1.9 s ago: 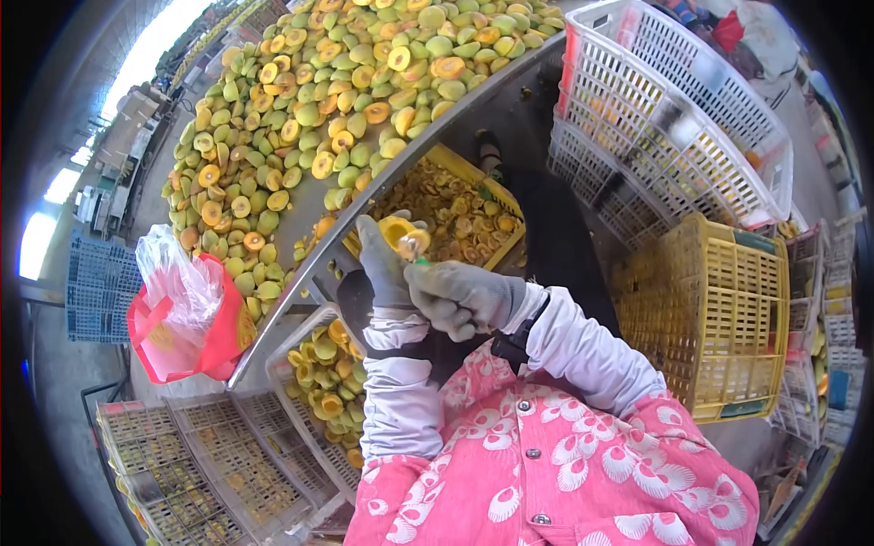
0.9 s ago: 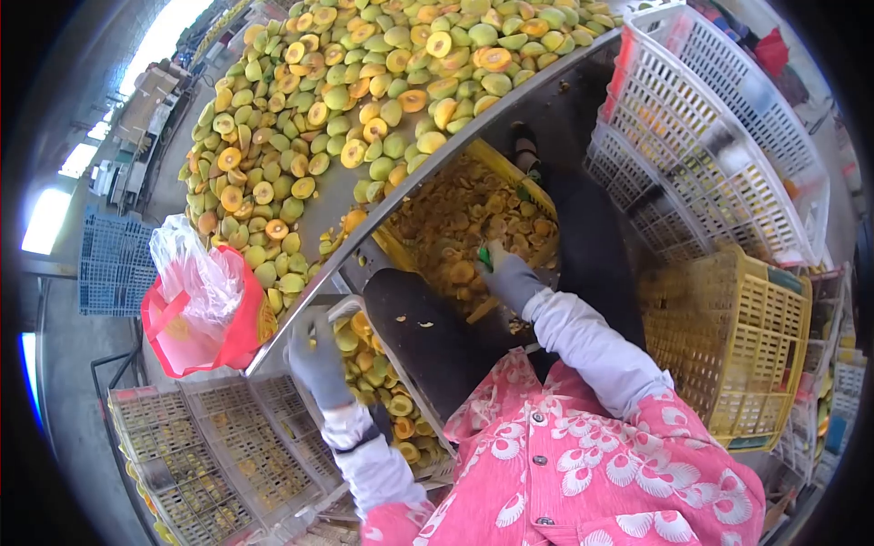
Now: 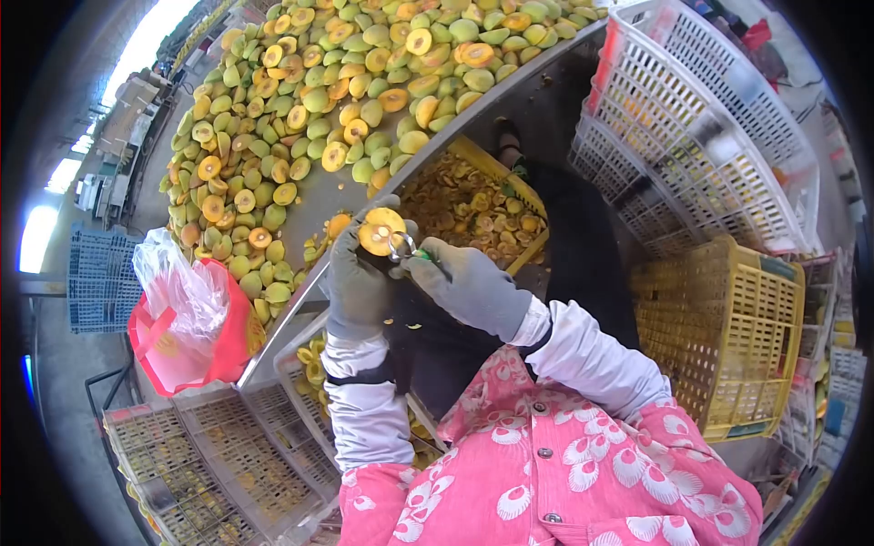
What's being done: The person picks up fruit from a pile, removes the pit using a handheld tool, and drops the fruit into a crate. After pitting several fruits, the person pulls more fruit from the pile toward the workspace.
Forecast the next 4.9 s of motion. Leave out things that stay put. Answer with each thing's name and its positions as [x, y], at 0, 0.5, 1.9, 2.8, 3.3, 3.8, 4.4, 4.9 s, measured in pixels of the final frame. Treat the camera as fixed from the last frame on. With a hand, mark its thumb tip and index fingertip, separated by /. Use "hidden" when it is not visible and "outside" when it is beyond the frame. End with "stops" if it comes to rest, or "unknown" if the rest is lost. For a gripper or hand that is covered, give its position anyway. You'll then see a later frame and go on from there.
green-handled pitting tool: [411, 251] [434, 275] [465, 256] [496, 260] [418, 256] [411, 286] [434, 310] [447, 302]
yellow peach half: [381, 231] [405, 273] [418, 263] hidden hidden hidden hidden hidden
yellow peach half: [335, 154] [335, 154] [335, 154] [333, 152] [344, 200] [392, 275] [418, 290] [444, 283]
left hand: [353, 220]/[390, 206] [375, 264]/[403, 234] [387, 247]/[425, 243] [330, 157]/[314, 141] [340, 194]/[331, 179] [344, 266]/[384, 240] [394, 278]/[417, 252] [412, 257]/[443, 252]
right hand: [412, 264]/[418, 265] [432, 289]/[440, 288] [452, 264]/[464, 273] [486, 261]/[486, 266] [420, 268]/[433, 270] [407, 305]/[427, 290] [416, 326]/[428, 334] [449, 311]/[473, 360]

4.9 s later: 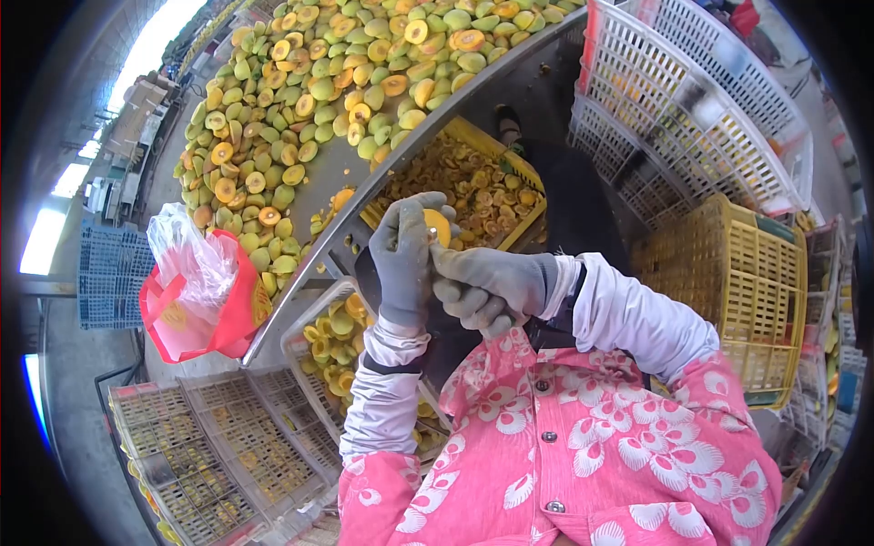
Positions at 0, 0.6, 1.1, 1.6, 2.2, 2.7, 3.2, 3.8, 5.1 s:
green-handled pitting tool: [434, 238] [449, 210] [477, 230] [497, 241] [428, 165] [417, 246] [414, 268] [417, 264] [457, 223]
yellow peach half: [434, 228] [420, 228] [375, 324] hidden hidden hidden hidden hidden hidden
orange peach half: [269, 216] [269, 216] [269, 216] [267, 213] [395, 181] [394, 231] [397, 249] [407, 246] [423, 230]
left hand: [403, 200]/[433, 200] [379, 215]/[416, 200] [363, 306]/[359, 304] [280, 205]/[266, 212] [393, 171]/[390, 163] [363, 224]/[390, 208] [343, 221]/[394, 222] [366, 193]/[420, 221] [380, 200]/[427, 209]
right hand: [436, 247]/[460, 295] [451, 225]/[459, 269] [471, 232]/[486, 228] [483, 244]/[490, 246] [409, 179]/[424, 171] [408, 259]/[423, 243] [403, 278]/[415, 276] [407, 278]/[424, 310] [448, 236]/[463, 254]

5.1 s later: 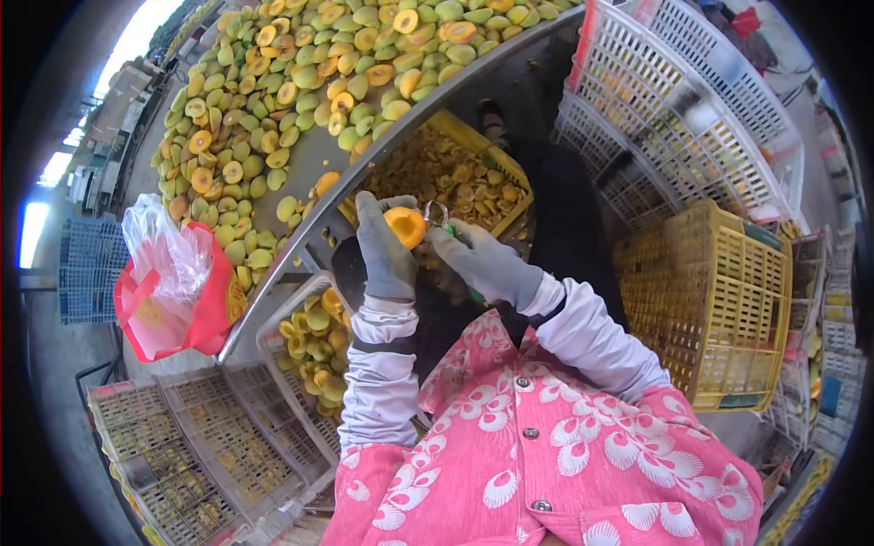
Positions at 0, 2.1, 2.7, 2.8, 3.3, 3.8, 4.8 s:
green-handled pitting tool: [440, 220] hidden [490, 242] [483, 248] [492, 245] [441, 224] [413, 234]
yellow peach half: hidden hidden [403, 210] [391, 224] [408, 239] [405, 208] [392, 215]

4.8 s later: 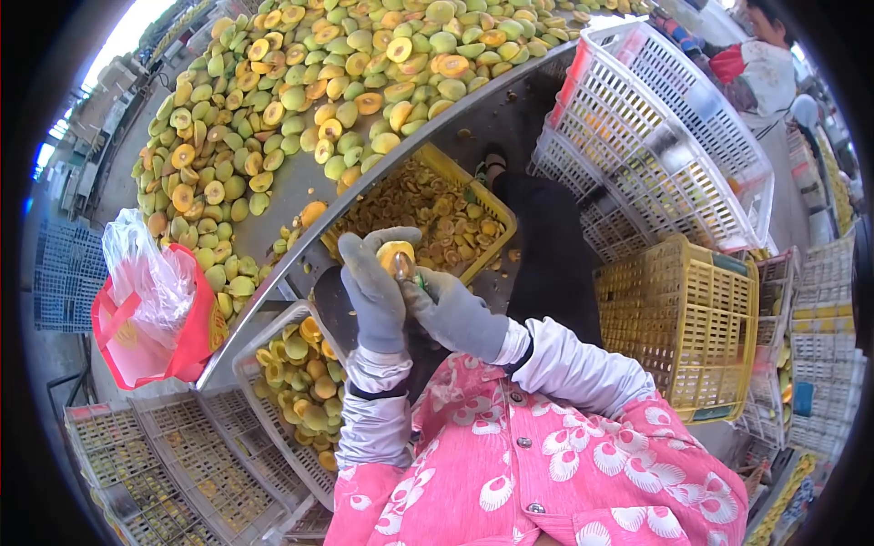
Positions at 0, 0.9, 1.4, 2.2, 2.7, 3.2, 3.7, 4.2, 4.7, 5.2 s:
green-handled pitting tool: [411, 274] [401, 262] [418, 243] [463, 277] [473, 275] [477, 253] [506, 34] [469, 19] [453, 26] [409, 39]
bunch of peach halves: [318, 79] [318, 79] [318, 79] [318, 79] [318, 79] [318, 79] [318, 79] [322, 81] [330, 113] [337, 134]
left hand: [344, 234]/[412, 242] [382, 218]/[428, 235] [366, 229]/[396, 225] [331, 442]/[325, 444] [328, 408]/[314, 409] [307, 372]/[291, 369] [268, 345]/[275, 344] [264, 97]/[250, 91] [289, 61]/[272, 76] [287, 93]/[281, 95]
right hand: [400, 280]/[398, 292] [405, 262]/[422, 311] [417, 261]/[427, 248] [450, 285]/[457, 287] [462, 272]/[466, 276] [449, 224]/[455, 228] [485, 33]/[489, 46] [461, 17]/[469, 15] [444, 25]/[451, 19] [401, 43]/[402, 38]

